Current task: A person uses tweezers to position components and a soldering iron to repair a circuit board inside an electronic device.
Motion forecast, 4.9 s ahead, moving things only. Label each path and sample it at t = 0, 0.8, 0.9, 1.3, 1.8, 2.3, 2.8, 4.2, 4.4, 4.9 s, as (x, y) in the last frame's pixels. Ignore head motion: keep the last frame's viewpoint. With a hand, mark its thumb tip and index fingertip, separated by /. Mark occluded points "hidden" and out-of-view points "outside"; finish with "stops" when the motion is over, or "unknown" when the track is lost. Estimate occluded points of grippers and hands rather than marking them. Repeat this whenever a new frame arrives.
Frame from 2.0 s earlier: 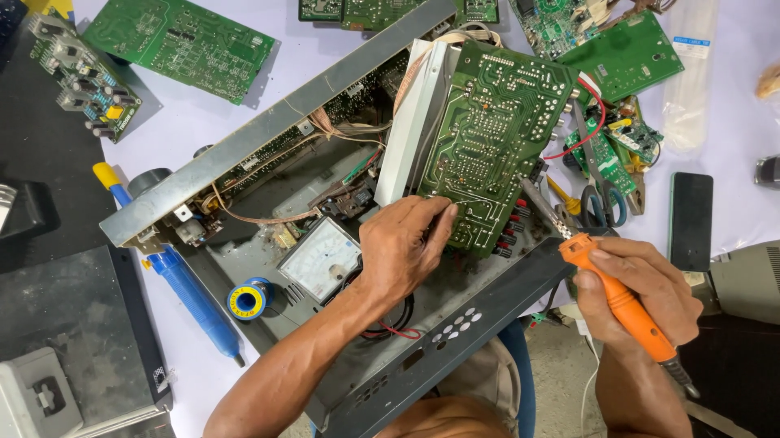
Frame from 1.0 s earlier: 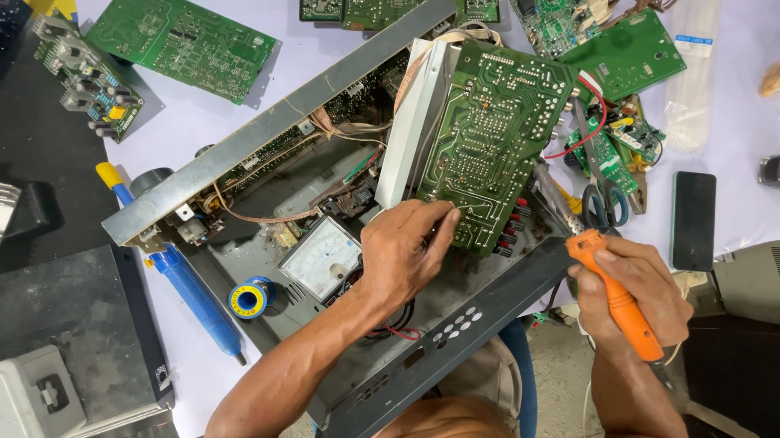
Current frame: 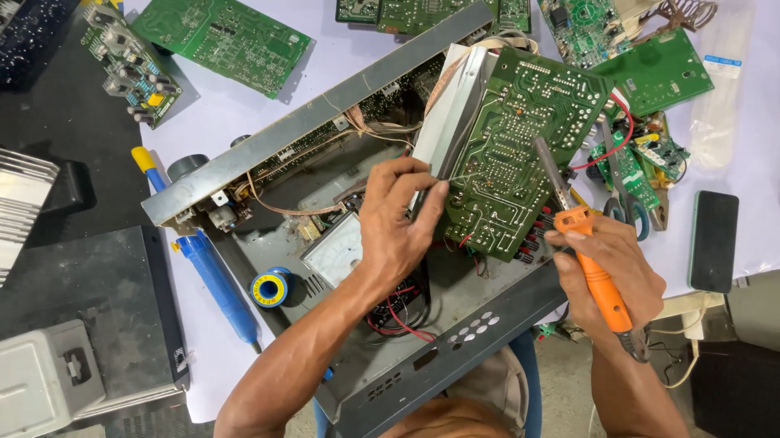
orange soldering iron: (586, 253) (589, 232) (583, 229) (576, 224) stops
short piece of solder wire: (458, 180) (462, 144) (464, 142) (465, 138) stops
left hand: (444, 185)/(437, 183) (440, 151)/(438, 163) (442, 150)/(442, 162) (447, 146)/(445, 159) (449, 147)/(445, 159) (447, 145)/(446, 158) (448, 144)/(444, 158) (449, 146)/(446, 155) stops
right hand: (559, 257)/(576, 238) (572, 221)/(578, 208) (565, 222)/(575, 208) (558, 218)/(570, 201) (558, 218)/(569, 204) (561, 217)/(573, 201) (560, 218)/(571, 198) (556, 223)/(569, 204) (557, 222)/(572, 201) (555, 221)/(572, 197)

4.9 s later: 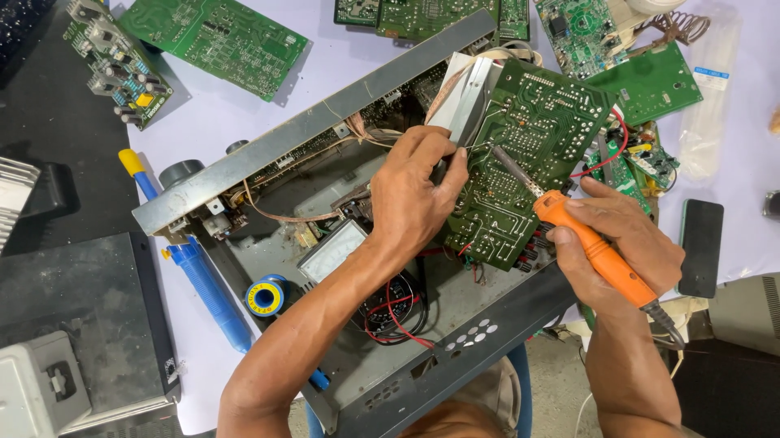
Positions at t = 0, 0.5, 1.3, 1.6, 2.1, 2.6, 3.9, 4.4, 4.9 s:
orange soldering iron: (581, 234) (592, 239) (582, 237) (581, 238) (581, 238) (611, 249) (573, 253) stops
short piece of solder wire: (477, 146) (473, 150) (476, 151) (474, 152) (474, 151) (468, 157) (453, 178) stops
left hand: (460, 152)/(455, 161) (453, 157)/(452, 164) (460, 157)/(456, 163) (459, 157)/(455, 163) (458, 157)/(454, 163) (449, 164)/(443, 169) (440, 192)/(437, 183) (441, 193)/(438, 183) (442, 192)/(440, 189)
right hand: (561, 232)/(579, 208) (573, 234)/(585, 212) (557, 232)/(574, 214) (557, 232)/(574, 213) (558, 237)/(574, 213) (599, 252)/(617, 227) (555, 247)/(556, 234) stops

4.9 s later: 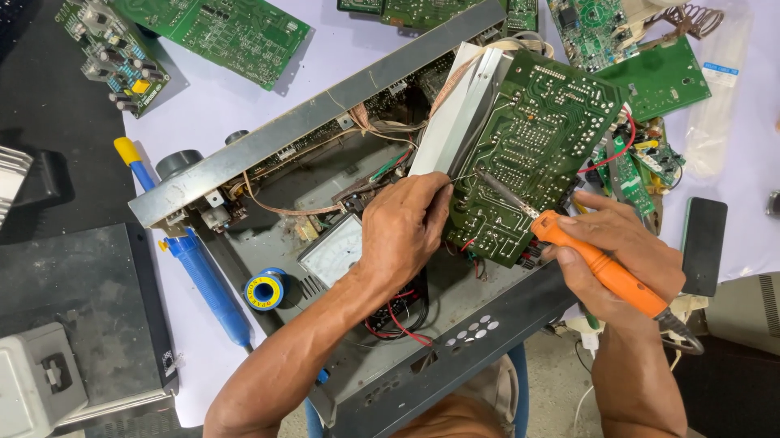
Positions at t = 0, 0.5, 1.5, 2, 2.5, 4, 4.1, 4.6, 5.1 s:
orange soldering iron: (585, 252) (586, 251) (585, 252) (595, 246) (615, 216) (620, 188) (618, 187) (620, 190) (641, 182)
right hand: (562, 247)/(563, 227) (563, 245)/(564, 226) (560, 250)/(567, 226) (568, 240)/(572, 218) (585, 214)/(582, 190) (585, 194)/(578, 167) (582, 194)/(572, 168) (584, 201)/(572, 174) (601, 186)/(594, 157)

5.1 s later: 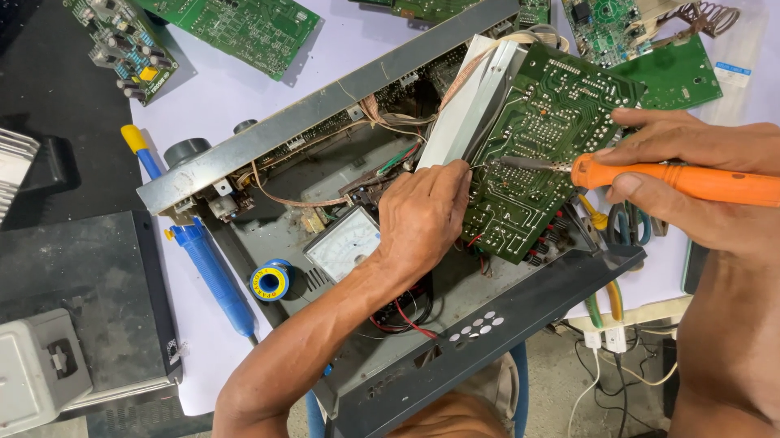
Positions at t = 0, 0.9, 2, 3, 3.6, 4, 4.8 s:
orange soldering iron: (652, 179) (629, 184) (623, 194) stops
right hand: (611, 182)/(604, 153) (590, 194)/(579, 168) (587, 200)/(578, 180) (579, 197)/(576, 182) (577, 196)/(574, 182) (574, 195)/(572, 177) (581, 194)/(576, 167)

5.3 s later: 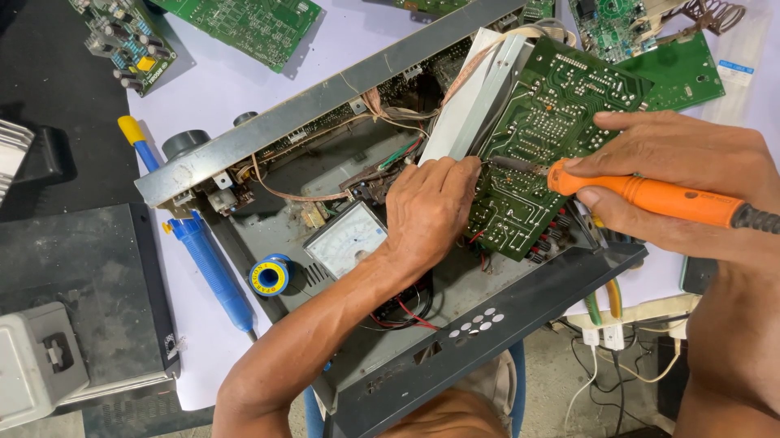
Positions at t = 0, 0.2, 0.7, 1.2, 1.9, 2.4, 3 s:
orange soldering iron: (622, 189) (617, 194) (621, 193) (619, 195) (611, 209) (621, 208) (618, 206)
right hand: (579, 193)/(573, 172) (577, 201)/(572, 181) (583, 202)/(570, 170) (581, 202)/(572, 176) (566, 221)/(560, 192) (578, 211)/(571, 188) (574, 207)/(566, 183)

